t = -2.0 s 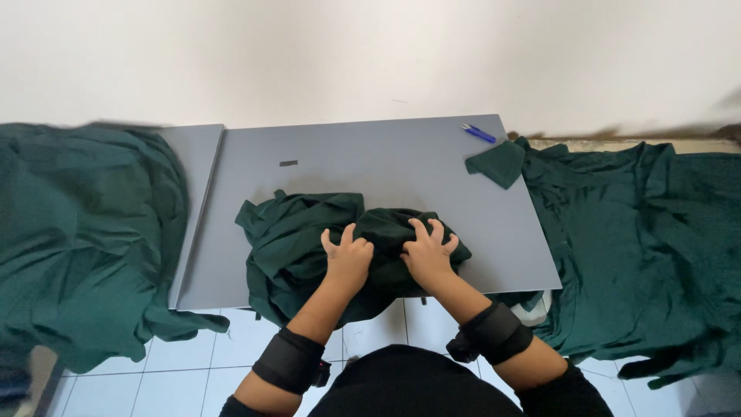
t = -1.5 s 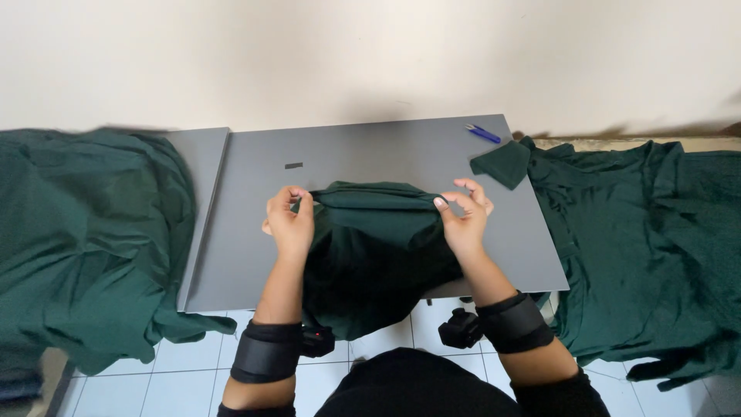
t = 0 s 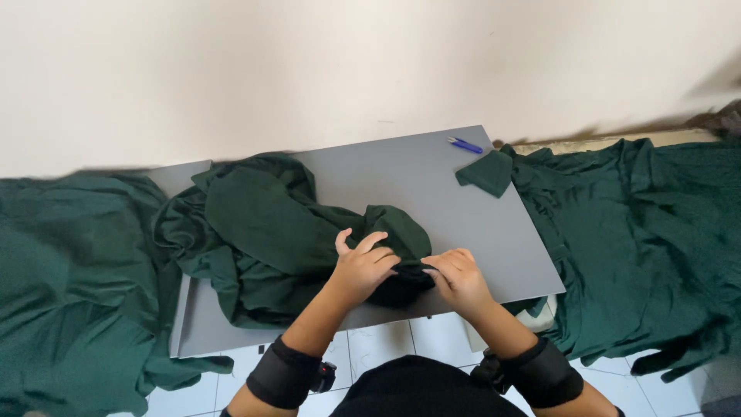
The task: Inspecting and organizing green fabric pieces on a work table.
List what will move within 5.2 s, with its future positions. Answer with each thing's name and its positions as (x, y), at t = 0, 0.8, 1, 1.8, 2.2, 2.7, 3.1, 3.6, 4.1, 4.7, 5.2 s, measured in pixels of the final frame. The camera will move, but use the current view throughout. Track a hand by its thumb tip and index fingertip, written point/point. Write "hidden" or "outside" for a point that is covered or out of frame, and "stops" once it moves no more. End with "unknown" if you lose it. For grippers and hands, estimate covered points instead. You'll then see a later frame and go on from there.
dark green shirt: (289, 243) (304, 246) (307, 245) (307, 244) (309, 245) (305, 255) (292, 251) (290, 248) (295, 249) (297, 246) (306, 249)
left hand: (387, 269)/(393, 262) (405, 247)/(402, 244) (422, 238)/(416, 238) (381, 273)/(386, 245) (428, 268)/(426, 260) (426, 283)/(424, 285) (431, 301)/(432, 295) (426, 264)/(427, 263) (413, 240)/(415, 238) (402, 236)/(405, 235) (387, 234)/(386, 233)
right hand: (429, 271)/(427, 265) (458, 289)/(452, 288) (453, 291)/(447, 284) (459, 252)/(463, 250) (459, 262)/(463, 258) (466, 264)/(467, 273) (447, 314)/(458, 308) (466, 289)/(462, 272) (459, 272)/(462, 263) (442, 269)/(445, 263) (438, 264)/(441, 261)

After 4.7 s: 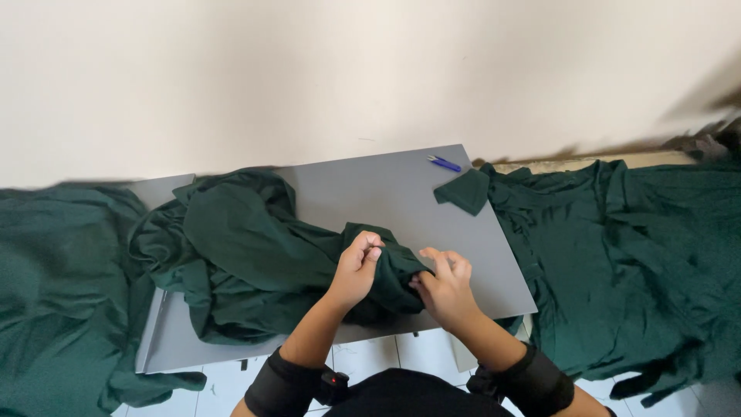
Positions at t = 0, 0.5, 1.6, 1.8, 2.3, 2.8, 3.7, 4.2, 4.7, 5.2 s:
dark green shirt: (272, 257) (281, 260) (282, 269) (274, 270) (266, 258) (267, 270) (306, 259) (283, 267) (267, 267) (246, 270)
left hand: (378, 250)/(381, 250) (363, 248)/(363, 247) (366, 289)/(361, 288) (383, 290)/(374, 273) (368, 258)/(367, 253) (387, 254)/(388, 254) (411, 261)/(404, 242) (378, 236)/(380, 238) (383, 248)/(384, 249) (414, 313)/(415, 296)
right hand: (415, 286)/(419, 279) (410, 281)/(413, 278) (455, 265)/(457, 268) (447, 273)/(445, 274) (445, 278)/(445, 280) (415, 291)/(417, 287) (464, 254)/(458, 251) (461, 276)/(452, 272) (468, 289)/(474, 288) (465, 309)/(464, 307)

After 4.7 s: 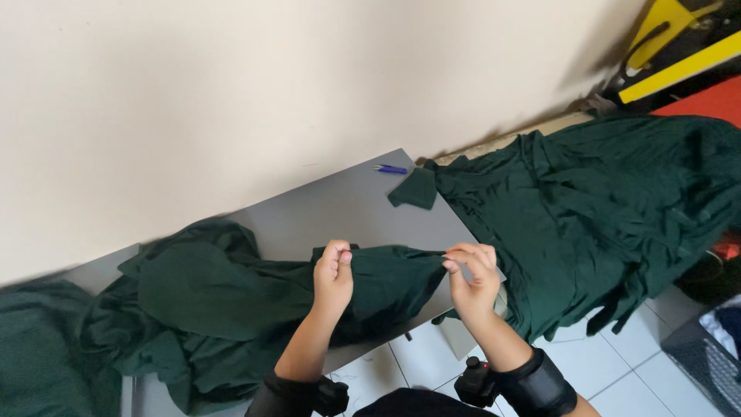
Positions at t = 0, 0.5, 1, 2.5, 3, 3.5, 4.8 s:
dark green shirt: (243, 307) (223, 316) (234, 314) (220, 301) (271, 292) (286, 296) (275, 292)
left hand: (351, 253)/(352, 254) (397, 301)/(392, 285) (364, 267)/(360, 263) (70, 248)/(52, 227) (341, 321)/(337, 273) outside/(235, 398) (186, 410)/(183, 398)
right hand: (437, 264)/(442, 261) (440, 282)/(439, 281) (431, 285)/(431, 270) (391, 281)/(372, 255) (359, 254)/(357, 222) (384, 266)/(369, 262) (377, 257)/(364, 253)

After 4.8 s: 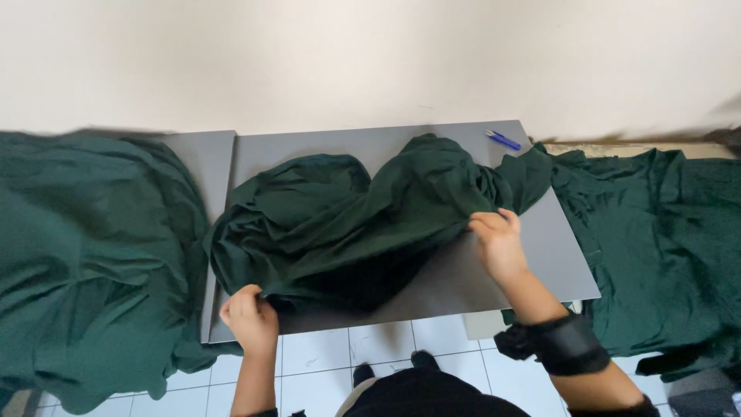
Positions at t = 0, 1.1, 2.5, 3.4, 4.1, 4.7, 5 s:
dark green shirt: (370, 229) (362, 230) (371, 240) (379, 237) (371, 240) (379, 239) (388, 239)
left hand: (258, 300)/(259, 289) (255, 280)/(263, 278) (209, 266)/(206, 245) (208, 258)/(201, 259) (350, 280)/(359, 268) (392, 273)/(390, 268) (387, 272)/(384, 269)
right hand: (482, 237)/(471, 228) (407, 260)/(411, 260) (478, 272)/(481, 262) (536, 234)/(534, 238) (493, 263)/(496, 259) (498, 273)/(500, 265) (505, 287)/(509, 283)

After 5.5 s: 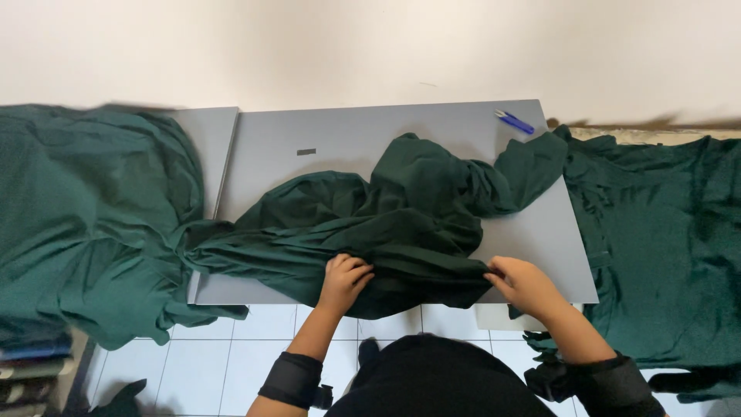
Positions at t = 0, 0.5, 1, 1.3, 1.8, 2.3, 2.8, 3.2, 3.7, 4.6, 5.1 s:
dark green shirt: (373, 234) (372, 232) (370, 232) (369, 229) (367, 227) (366, 226) (388, 236) (391, 232) (401, 226) (379, 223) (374, 228)
blue thread snips: (515, 122) (515, 122) (515, 122) (515, 122) (515, 122) (515, 122) (515, 122) (519, 121) (520, 121) (437, 221) (408, 253)
left hand: (370, 275)/(369, 267) (368, 270)/(368, 265) (361, 263)/(361, 261) (370, 270)/(365, 259) (366, 269)/(362, 265) (360, 266)/(357, 262) (368, 271)/(367, 268) (376, 269)/(374, 266) (389, 255)/(385, 254) (375, 249)/(373, 245) (372, 250)/(371, 246)
right hand: (487, 277)/(492, 273) (487, 276)/(489, 271) (489, 277)/(492, 272) (488, 276)/(491, 271) (518, 241)/(521, 236) (549, 149)/(552, 143) (539, 122)/(547, 112) (524, 127)/(531, 123) (529, 131)/(537, 122) (452, 223)/(439, 231) (415, 245)/(399, 250)

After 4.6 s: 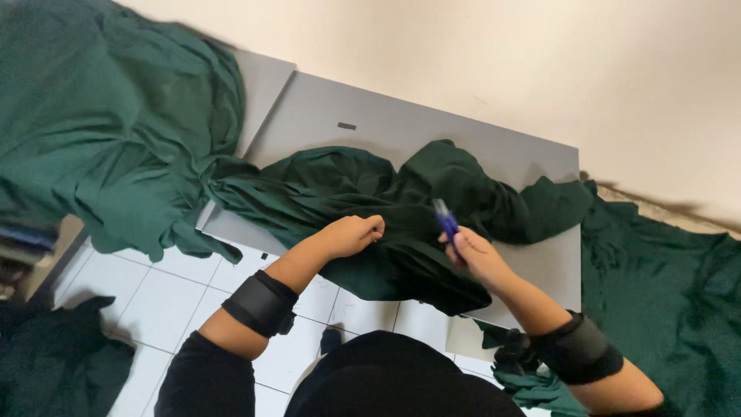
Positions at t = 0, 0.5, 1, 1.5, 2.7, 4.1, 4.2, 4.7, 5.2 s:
dark green shirt: (388, 220) (381, 223) (382, 222) (384, 225) (385, 224) (383, 238) (375, 234) (361, 238) (373, 233)
blue thread snips: (448, 224) (410, 243) (395, 246) (388, 245) (552, 269) (561, 195) stops
left hand: (380, 236)/(379, 233) (377, 237)/(376, 234) (377, 237)/(378, 234) (380, 236)/(379, 232) (287, 329)/(287, 330) (392, 293)/(394, 287) (411, 300)/(413, 295) (428, 296)/(435, 290) (399, 283)/(408, 282)
right hand: (459, 235)/(444, 240) (417, 246)/(401, 247) (397, 258)/(399, 248) (392, 254)/(393, 247) (544, 275)/(549, 263) (495, 332)/(501, 315) (472, 336)/(478, 319) (458, 308)/(449, 296) (450, 286)/(450, 286)

